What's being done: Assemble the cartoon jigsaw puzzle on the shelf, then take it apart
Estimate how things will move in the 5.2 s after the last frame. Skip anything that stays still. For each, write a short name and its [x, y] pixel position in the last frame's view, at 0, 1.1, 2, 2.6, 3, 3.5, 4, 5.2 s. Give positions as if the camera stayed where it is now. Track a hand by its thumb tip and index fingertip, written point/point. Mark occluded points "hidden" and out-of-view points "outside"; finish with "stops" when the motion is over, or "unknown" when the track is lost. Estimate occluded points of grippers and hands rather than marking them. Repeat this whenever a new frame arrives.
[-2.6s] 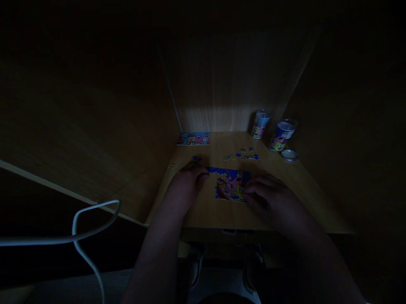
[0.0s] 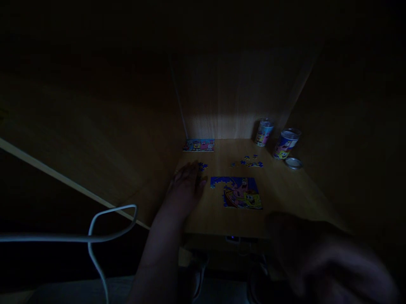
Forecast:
left hand: [203, 181]/[201, 165] [190, 181]/[194, 170] [192, 180]/[201, 172] [200, 183]/[200, 182] [199, 184]/[201, 181] [199, 183]/[202, 181] [202, 183]/[205, 182] [203, 181]/[206, 181]

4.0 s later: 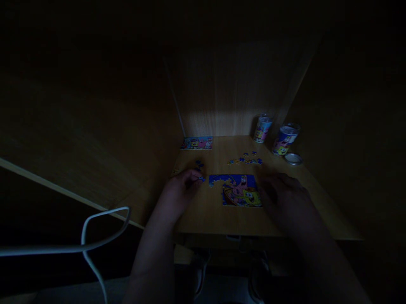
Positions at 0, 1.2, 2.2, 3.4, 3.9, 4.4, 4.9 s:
left hand: [200, 181]/[203, 180] [201, 180]/[204, 180] [199, 180]/[204, 178] [192, 182]/[201, 171] [198, 177]/[203, 174] [202, 177]/[208, 174] [201, 182]/[212, 180]
right hand: [262, 188]/[262, 184] [263, 188]/[261, 183] [262, 188]/[261, 183] [263, 187]/[261, 183] [263, 187]/[261, 183] [263, 183]/[261, 182] [242, 159]/[245, 159]

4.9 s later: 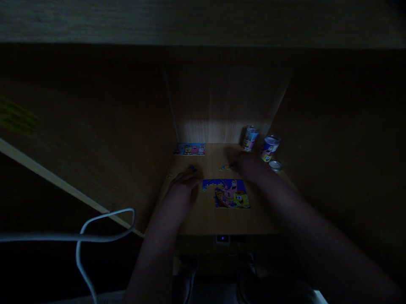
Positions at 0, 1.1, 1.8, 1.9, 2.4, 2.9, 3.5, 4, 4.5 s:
blue and yellow jigsaw piece: [230, 165] [207, 184] [208, 183] [209, 183] stops
left hand: [195, 187]/[206, 184] [197, 190]/[208, 190] [199, 189]/[207, 191] [198, 189]/[207, 191] [198, 189]/[206, 191] [197, 189]/[207, 191] [197, 189]/[207, 190] [198, 189]/[207, 191] [201, 189]/[213, 189]
right hand: [233, 166]/[235, 165] [211, 186]/[207, 187] [212, 182]/[205, 183] [213, 180]/[206, 183] [213, 185]/[210, 184] [212, 184]/[212, 183] [211, 187]/[209, 188] [210, 186]/[208, 187] [213, 176]/[211, 178]

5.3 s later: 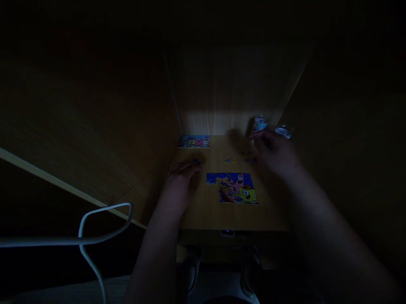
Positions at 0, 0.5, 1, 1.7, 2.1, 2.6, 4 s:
small blue jigsaw piece: hidden hidden hidden [194, 177] [196, 176] [198, 175] [218, 183]
left hand: [189, 180]/[203, 171] [181, 177]/[192, 168] unknown
right hand: [255, 139]/[250, 141] [276, 179]/[270, 173] [258, 178]/[252, 162] [256, 179]/[254, 163] stops

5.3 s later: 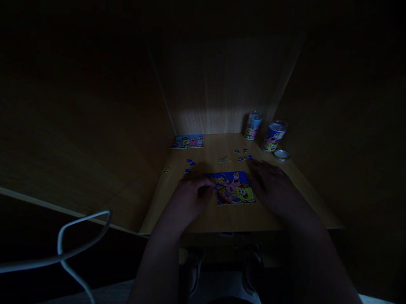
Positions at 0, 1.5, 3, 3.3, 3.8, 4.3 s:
small blue jigsaw piece: [188, 171] [188, 171] [188, 171] [188, 171] [189, 177] [188, 180]
left hand: [211, 188]/[218, 190] [200, 184]/[209, 186] [187, 178]/[192, 175] [187, 177]/[189, 175] [189, 180]/[189, 179] [187, 179]/[189, 181]
right hand: [251, 177]/[247, 163] [230, 197]/[227, 195] [252, 175]/[246, 161] [253, 173]/[249, 168] [255, 173]/[250, 173] [254, 174]/[250, 175]

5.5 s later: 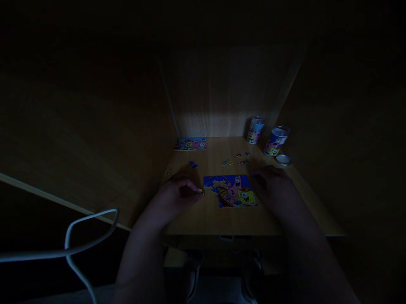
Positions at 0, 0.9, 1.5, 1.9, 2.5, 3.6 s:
small blue jigsaw piece: [200, 191] [209, 185] [220, 189] [222, 191] [218, 189] [226, 185]
left hand: [202, 194]/[198, 195] [206, 185]/[209, 188] [219, 189]/[222, 193] [222, 188]/[226, 187] [222, 194]/[221, 184] [227, 204]/[229, 192]
right hand: [255, 178]/[252, 179] [253, 178]/[248, 178] [237, 186]/[230, 184] [227, 192]/[223, 193] [237, 182]/[231, 183] [231, 185]/[223, 185]

